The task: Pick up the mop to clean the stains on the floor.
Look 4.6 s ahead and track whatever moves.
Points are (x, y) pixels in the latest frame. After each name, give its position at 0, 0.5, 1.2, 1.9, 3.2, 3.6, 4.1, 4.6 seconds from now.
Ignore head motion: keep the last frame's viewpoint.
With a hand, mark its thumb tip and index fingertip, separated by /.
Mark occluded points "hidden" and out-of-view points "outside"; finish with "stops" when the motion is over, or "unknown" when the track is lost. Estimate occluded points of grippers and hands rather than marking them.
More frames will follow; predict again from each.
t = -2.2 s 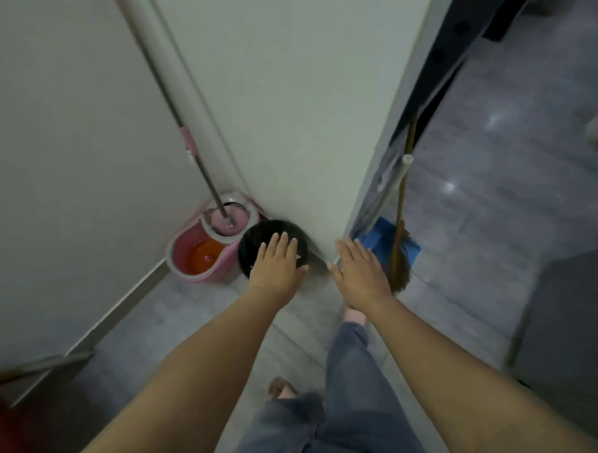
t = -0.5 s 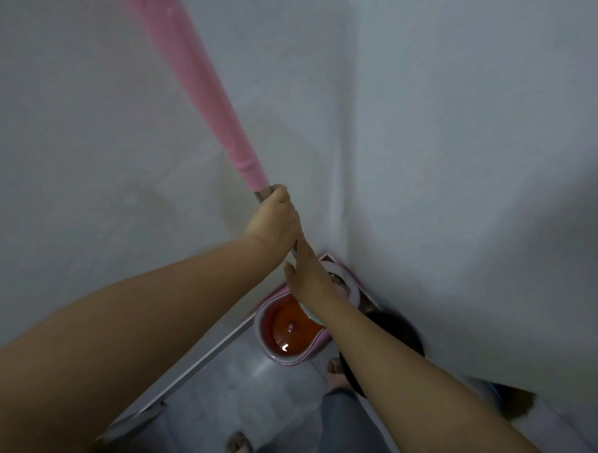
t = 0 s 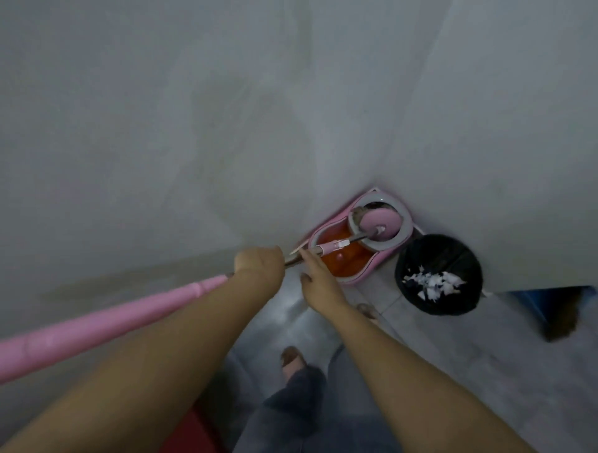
pink spin mop with metal pole: (332, 247) (335, 258) (341, 245) (361, 307) outside outside outside outside
left hand: (279, 266)/(272, 256) (306, 293)/(293, 309) (325, 271)/(317, 290) (321, 358)/(293, 361) outside outside outside outside
right hand: (303, 273)/(301, 247) (332, 259)/(336, 259) (331, 256)/(340, 248) (347, 299)/(362, 285) outside outside outside outside

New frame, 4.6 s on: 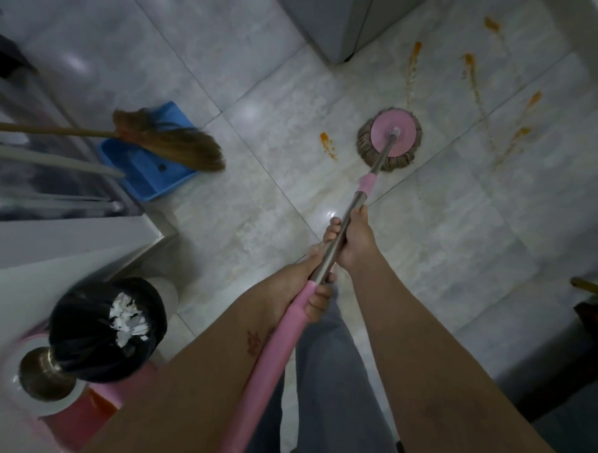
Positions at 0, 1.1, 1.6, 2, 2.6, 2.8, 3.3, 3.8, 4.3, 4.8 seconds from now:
pink spin mop with metal pole: (367, 183) (258, 229) (365, 127) (326, 157) (253, 217) (262, 159) (263, 111) (305, 274) (374, 259) (523, 126)
left hand: (327, 250)/(335, 282) (207, 312)/(208, 348) (345, 188)/(350, 217) (301, 227)/(308, 258) (226, 306)/(235, 338) (241, 240)/(251, 269) (256, 181)/(266, 209) (276, 362)/(277, 403) (345, 341)/(346, 378) (511, 179)/(518, 210)
right hand: (352, 208)/(357, 205) (250, 246)/(251, 242) (355, 156)/(353, 157) (318, 186)/(316, 183) (247, 243)/(247, 238) (259, 188)/(265, 184) (264, 136)/(265, 143) (293, 286)/(293, 280) (350, 273)/(350, 264) (486, 154)/(479, 154)

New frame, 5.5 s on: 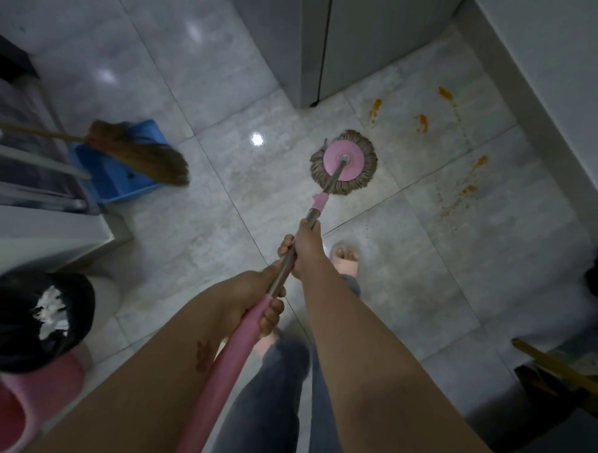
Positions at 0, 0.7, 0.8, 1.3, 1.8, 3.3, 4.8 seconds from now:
pink spin mop with metal pole: (320, 201) (446, 98) (439, 102) (329, 152) (384, 95) (431, 108) (531, 129)
left hand: (288, 263)/(284, 297) (426, 134)/(429, 153) (418, 137)/(418, 160) (301, 209)/(300, 239) (365, 137)/(364, 163) (422, 151)/(422, 178) (518, 166)/(515, 192)
right hand: (300, 223)/(298, 221) (426, 129)/(421, 131) (417, 131)/(412, 133) (308, 180)/(305, 181) (362, 126)/(357, 129) (401, 137)/(395, 141) (490, 157)/(482, 159)

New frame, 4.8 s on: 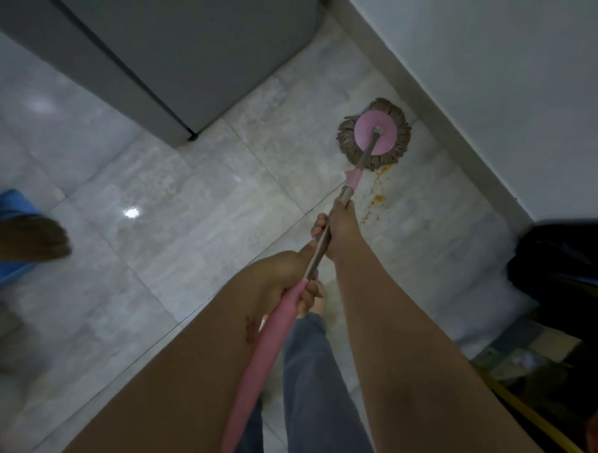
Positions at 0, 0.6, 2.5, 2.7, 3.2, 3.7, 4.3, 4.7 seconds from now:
pink spin mop with metal pole: (353, 177) (318, 271) (295, 399) (330, 390) (453, 356) (325, 384) outside outside
left hand: (323, 241)/(317, 278) (272, 345)/(262, 393) outside outside (412, 415)/outside outside outside outside
right hand: (334, 203)/(334, 201) (301, 282)/(303, 275) (264, 405)/(273, 388) (299, 393)/(306, 377) (423, 352)/(417, 341) (308, 371)/(310, 359) outside/(127, 438) (207, 439)/(219, 421)

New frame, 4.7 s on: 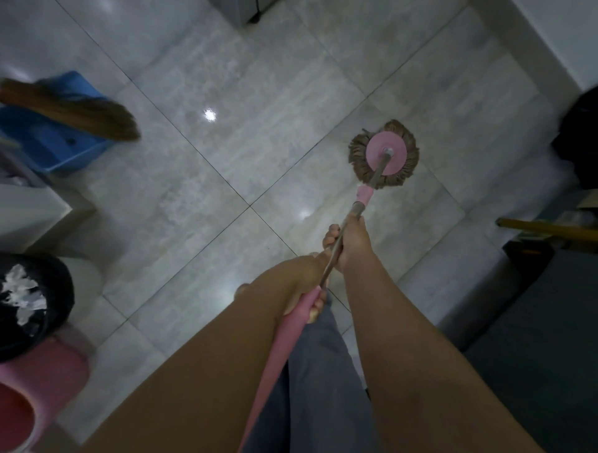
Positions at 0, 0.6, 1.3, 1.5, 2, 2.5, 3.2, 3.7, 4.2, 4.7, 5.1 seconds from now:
pink spin mop with metal pole: (364, 194) (264, 215) (381, 76) (409, 52) (309, 65) (89, 77) outside outside (165, 55) outside outside
left hand: (330, 250)/(327, 281) (217, 287)/(208, 333) (352, 114)/(352, 143) (386, 98)/(386, 108) (279, 138)/(276, 142) (54, 146)/(67, 181) outside (28, 8)/(37, 37) (132, 113)/(128, 151) (273, 4)/(274, 31) outside
right hand: (348, 214)/(348, 213) (253, 237)/(251, 233) (361, 114)/(361, 114) (392, 90)/(392, 98) (305, 104)/(295, 111) (115, 123)/(120, 125) outside (81, 20)/(101, 30) (176, 105)/(181, 112) (288, 20)/(289, 23) outside

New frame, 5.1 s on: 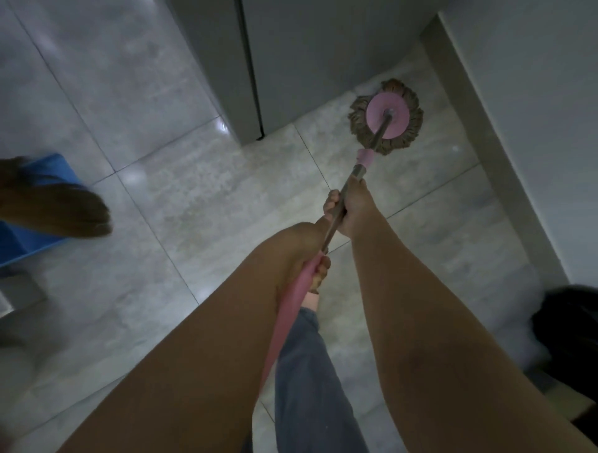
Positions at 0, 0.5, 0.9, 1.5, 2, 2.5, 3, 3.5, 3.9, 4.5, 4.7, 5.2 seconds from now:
pink spin mop with metal pole: (364, 158) (243, 250) (283, 221) (400, 159) (326, 254) (359, 201) (386, 145) (290, 243) (382, 203) (425, 240) (379, 295) (352, 368)
left hand: (332, 216)/(329, 254) (185, 347)/(176, 397) (235, 310)/(221, 359) (372, 227)/(364, 265) (279, 338)/(294, 389) (325, 276)/(333, 313) (354, 202)/(359, 234) (245, 333)/(245, 380) (348, 268)/(348, 309) (385, 289)/(377, 328) (328, 358)/(318, 406) (289, 447)/outside
right hand: (350, 177)/(345, 178) (228, 269)/(238, 260) (263, 245)/(272, 236) (377, 185)/(375, 180) (307, 277)/(302, 266) (341, 220)/(351, 210) (370, 161)/(373, 158) (277, 252)/(287, 240) (361, 217)/(366, 209) (401, 253)/(402, 246) (357, 299)/(360, 288) (326, 358)/(330, 343)

